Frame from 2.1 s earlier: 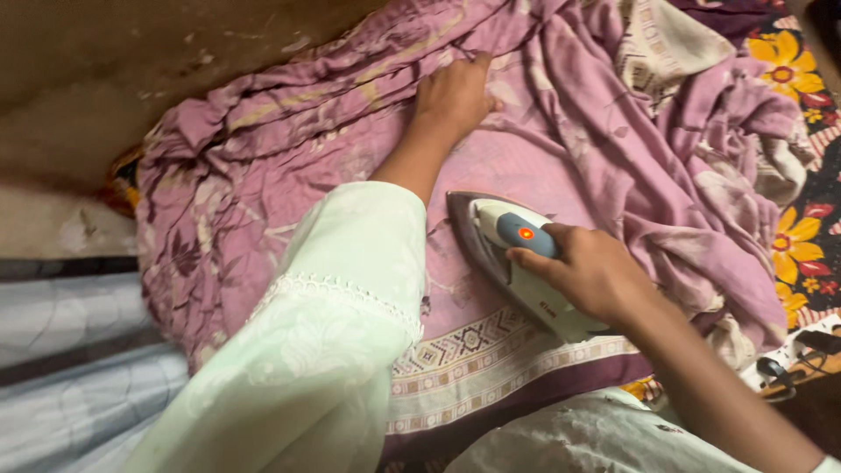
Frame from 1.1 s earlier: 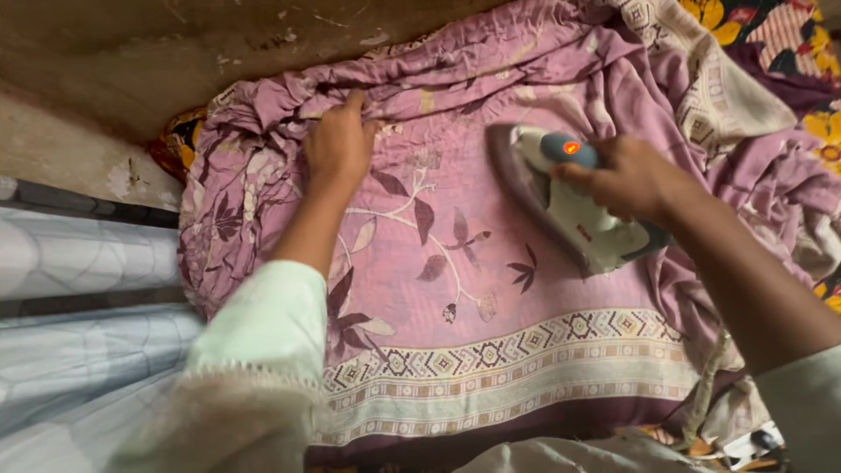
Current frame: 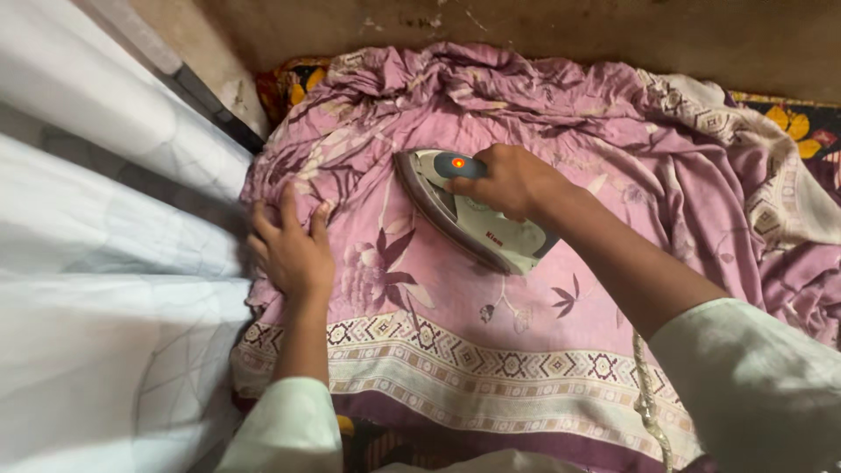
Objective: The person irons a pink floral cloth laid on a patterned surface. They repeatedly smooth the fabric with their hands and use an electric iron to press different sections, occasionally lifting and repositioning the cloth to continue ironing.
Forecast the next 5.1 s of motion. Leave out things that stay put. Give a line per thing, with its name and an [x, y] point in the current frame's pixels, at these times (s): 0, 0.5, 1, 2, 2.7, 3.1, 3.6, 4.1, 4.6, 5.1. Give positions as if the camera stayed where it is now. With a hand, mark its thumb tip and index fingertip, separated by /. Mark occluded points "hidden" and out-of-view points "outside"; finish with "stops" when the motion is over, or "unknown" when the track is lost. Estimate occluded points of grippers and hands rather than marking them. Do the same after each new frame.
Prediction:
white and blue electric iron: [476, 210] [455, 261] [467, 243] [420, 317] [579, 437] outside outside outside outside outside
pink floral cloth: [506, 282] [530, 185] [555, 194] [519, 224] [539, 263] [539, 263] [558, 266] [542, 276] [530, 270] [546, 271]
left hand: [321, 211]/[285, 183] [248, 174]/[212, 170] [264, 186]/[263, 191] [323, 347]/[307, 324] [446, 469]/[441, 408] outside/[452, 450] outside outside/[410, 472] outside/[395, 454] outside/[369, 464]
right hand: [451, 190]/[481, 192] [440, 260]/[461, 236] [449, 217]/[480, 225] [404, 321]/[422, 297] [573, 412]/[595, 377] outside/[662, 461] outside outside outside outside

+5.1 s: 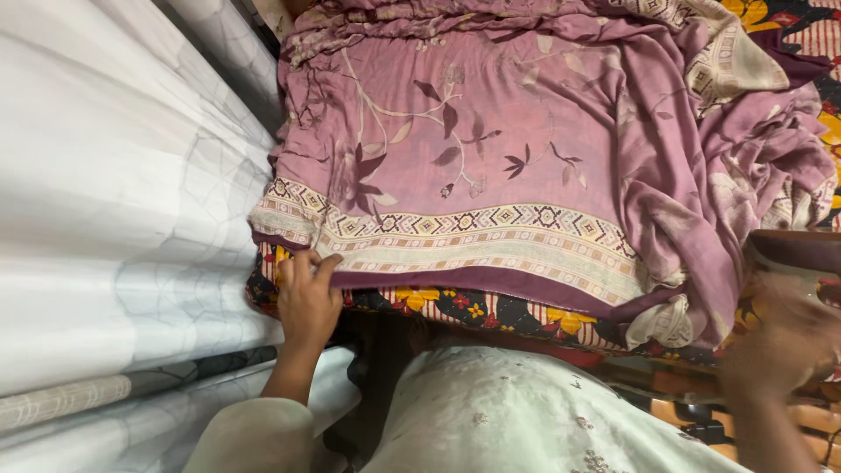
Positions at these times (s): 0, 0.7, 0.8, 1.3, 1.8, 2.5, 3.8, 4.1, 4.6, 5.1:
white and blue electric iron: [802, 265] [802, 265] [802, 265] [802, 265] [802, 265] [802, 265] [802, 265] [802, 265] outside outside
pink floral cloth: [519, 158] [516, 156] [512, 160] [514, 171] [510, 224] [508, 189] [515, 196] [498, 179] stops
left hand: [332, 286]/[338, 257] [334, 289]/[356, 263] [327, 291]/[351, 271] [330, 288]/[345, 262] [351, 356]/[347, 322] [317, 164]/[289, 153] [368, 215]/[353, 192] [470, 256]/[462, 222] [602, 266]/[604, 229] [515, 231]/[497, 200]
right hand: [723, 281]/[766, 267] [558, 273]/[554, 261] [532, 311]/[529, 282] [613, 299]/[618, 279] [598, 377]/[618, 352] [608, 154]/[643, 146] [675, 298]/[686, 282] [811, 370]/outside outside outside

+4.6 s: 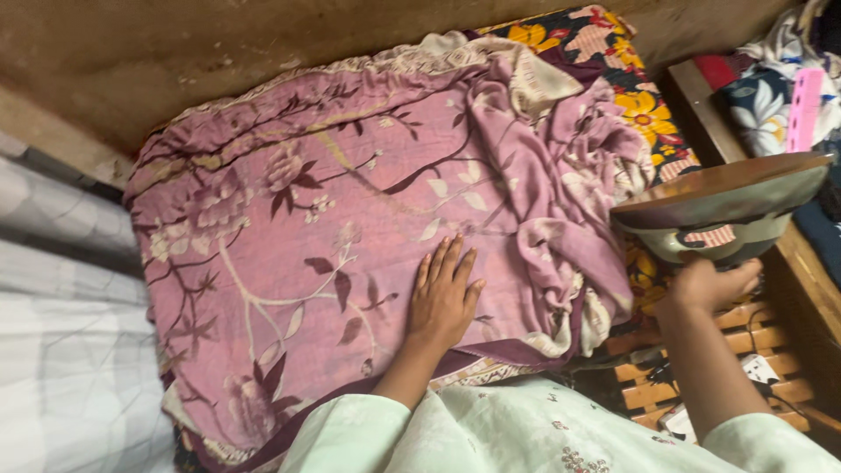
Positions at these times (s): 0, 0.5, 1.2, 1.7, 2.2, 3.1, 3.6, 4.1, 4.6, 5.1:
white and blue electric iron: [723, 210] [694, 169] [369, 286] [268, 305] [251, 256] [229, 279] [239, 280] [225, 286] [231, 274] [238, 285]
left hand: [482, 282]/[472, 248] [400, 276]/[375, 253] [257, 327]/[231, 311] [227, 289]/[214, 265] [180, 295]/[154, 276] [117, 326]/[139, 283] [166, 318]/[161, 289] [267, 341]/[180, 306] [254, 333]/[165, 303] [166, 313]/[172, 294]
right hand: [697, 261]/[739, 246] [727, 204]/[727, 181] [439, 269]/[440, 251] [324, 292]/[341, 259] [287, 245]/[304, 219] [235, 274]/[247, 265] [225, 261]/[267, 258] [246, 283]/[284, 263] [230, 265]/[265, 259] [241, 272]/[290, 259]

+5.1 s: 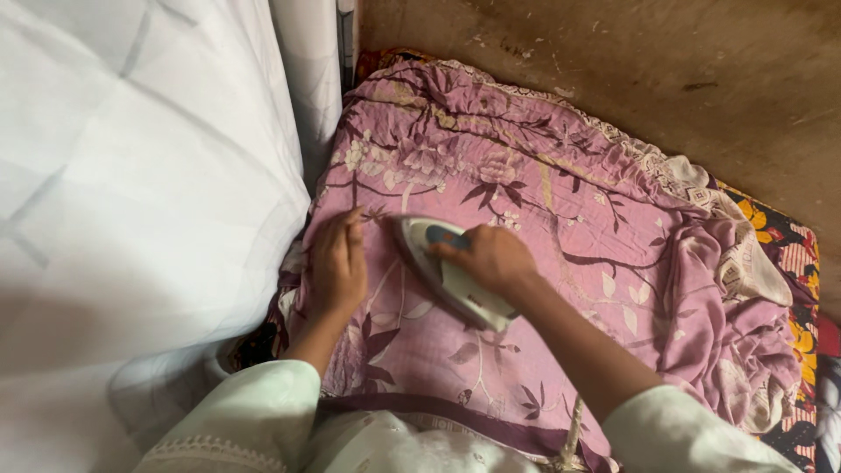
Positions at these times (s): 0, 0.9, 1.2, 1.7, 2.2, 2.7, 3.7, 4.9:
white and blue electric iron: [455, 272] [624, 301] [649, 325] [667, 314] [659, 343] [563, 302] [501, 289] [616, 373]
left hand: [353, 227]/[361, 211] [464, 254]/[457, 215] [462, 249]/[455, 209] [461, 251]/[455, 211] [460, 248]/[448, 207] [450, 232]/[439, 193] [436, 233]/[415, 190] [482, 289]/[479, 252]
right hand: [435, 246]/[465, 263] [646, 259]/[647, 296] [679, 296]/[670, 335] [706, 280]/[695, 309] [693, 310]/[684, 337] [568, 268]/[573, 306] [488, 270]/[516, 292] [634, 360]/[650, 352]

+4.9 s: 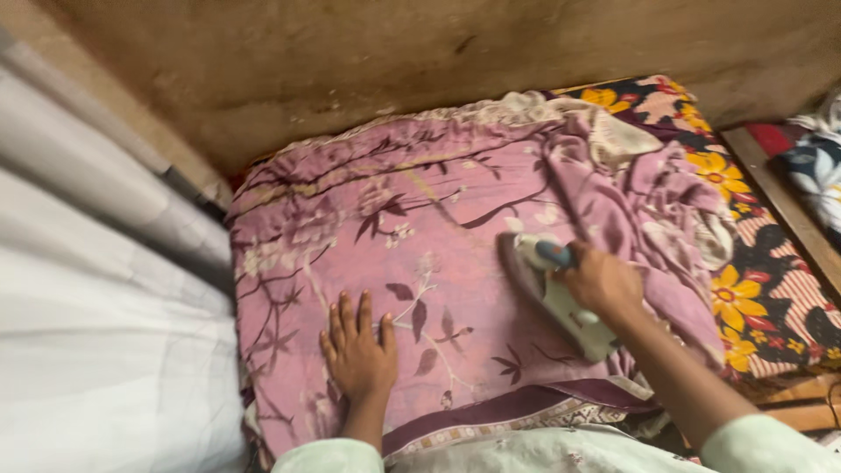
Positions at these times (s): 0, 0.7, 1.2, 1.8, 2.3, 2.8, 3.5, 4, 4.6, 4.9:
white and blue electric iron: [559, 292] [754, 212] [765, 243] [791, 262] [795, 269] [718, 273] stops
pink floral cloth: [467, 269] [467, 269] [467, 269] [467, 269] [467, 269] [478, 266] [467, 270] [485, 280] [459, 259] [447, 242]
left hand: [389, 318]/[365, 291] [483, 308]/[465, 286] [487, 310]/[470, 285] [483, 308]/[466, 283] [483, 311]/[467, 288] [369, 358]/[356, 340] [361, 343]/[361, 336] [371, 411]/[358, 439] [370, 240]/[352, 207] [341, 173]/[310, 142]
right hand: [554, 273]/[568, 253] [802, 252]/[807, 237] [797, 285]/[800, 274] [791, 288]/[804, 293] [803, 296]/outside [546, 309]/[555, 272] [565, 276]/[568, 270] [590, 370]/[593, 362] [473, 209]/[480, 185] [474, 153]/[494, 116]

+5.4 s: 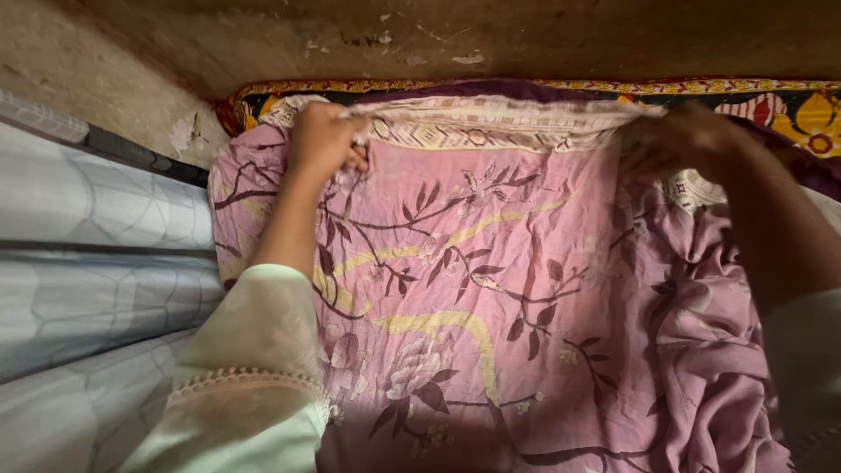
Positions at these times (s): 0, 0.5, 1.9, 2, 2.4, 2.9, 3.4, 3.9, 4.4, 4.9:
white and blue electric iron: outside outside outside outside outside outside outside [636, 423] [658, 332] [658, 321]
pink floral cloth: [499, 289] [501, 276] [552, 410] [554, 426] [577, 441] outside stops
left hand: [365, 122]/[367, 124] [352, 122]/[331, 75] outside/[421, 463] outside outside outside outside outside outside [528, 457]/[497, 404]
right hand: [636, 126]/[627, 143] [708, 95]/[703, 77] outside/[616, 445] outside outside outside outside outside [676, 394]/[687, 347] [663, 365]/[688, 321]

